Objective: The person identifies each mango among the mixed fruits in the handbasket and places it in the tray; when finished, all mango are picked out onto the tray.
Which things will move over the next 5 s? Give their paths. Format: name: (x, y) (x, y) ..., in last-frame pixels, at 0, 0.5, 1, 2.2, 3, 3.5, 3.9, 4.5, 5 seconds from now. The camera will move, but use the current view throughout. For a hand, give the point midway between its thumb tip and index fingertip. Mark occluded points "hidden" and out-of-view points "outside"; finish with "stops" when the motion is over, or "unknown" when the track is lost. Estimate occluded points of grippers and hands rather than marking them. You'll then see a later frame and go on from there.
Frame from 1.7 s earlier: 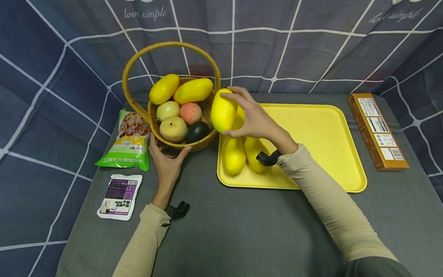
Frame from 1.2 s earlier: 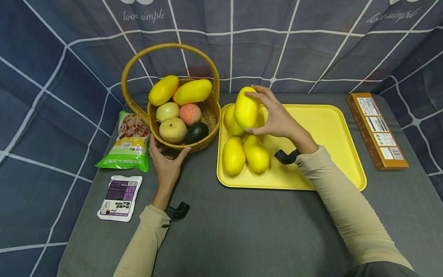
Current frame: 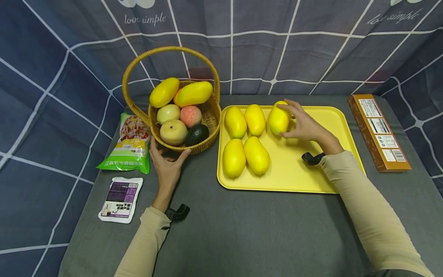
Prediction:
tapered yellow mango: (194, 94) (194, 94) (194, 94) (194, 94) (194, 94) (188, 96) (188, 97) (188, 100) (192, 111)

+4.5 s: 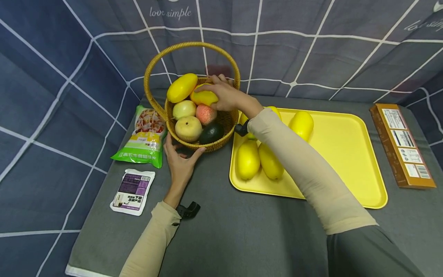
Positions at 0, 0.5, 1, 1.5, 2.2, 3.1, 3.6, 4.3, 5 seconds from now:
tapered yellow mango: (206, 97) (210, 108) (207, 111) (219, 111) (257, 113) (306, 123) (332, 125) (332, 134) (328, 136)
right hand: (201, 98) (199, 106) (200, 112) (212, 111) (250, 113) (302, 121) (328, 121) (330, 130) (328, 131)

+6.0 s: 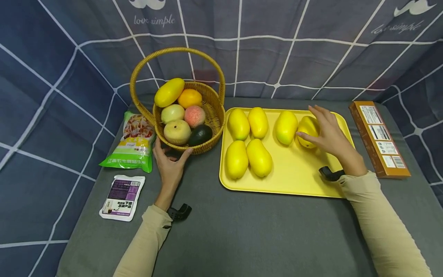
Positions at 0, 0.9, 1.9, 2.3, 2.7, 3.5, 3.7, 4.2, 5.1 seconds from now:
oval yellow mango: (170, 92) (170, 92) (170, 92) (170, 92) (166, 95) (174, 97) (175, 98) (181, 96) (202, 110)
right hand: (304, 121) (211, 118) (172, 98) (165, 90) (158, 94) (166, 98) (166, 99) (172, 96) (193, 112)

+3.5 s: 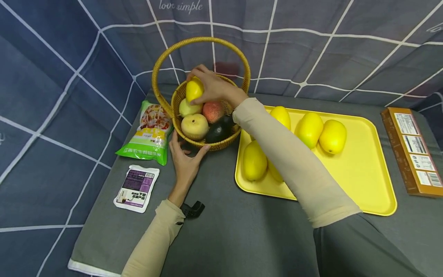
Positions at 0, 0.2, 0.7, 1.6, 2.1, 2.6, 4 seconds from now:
oval yellow mango: (195, 90) (195, 91) (202, 90) (225, 107) (239, 118) (258, 141) (311, 170)
right hand: (186, 91) (186, 92) (193, 89) (216, 109) (231, 122) (252, 145) (307, 173)

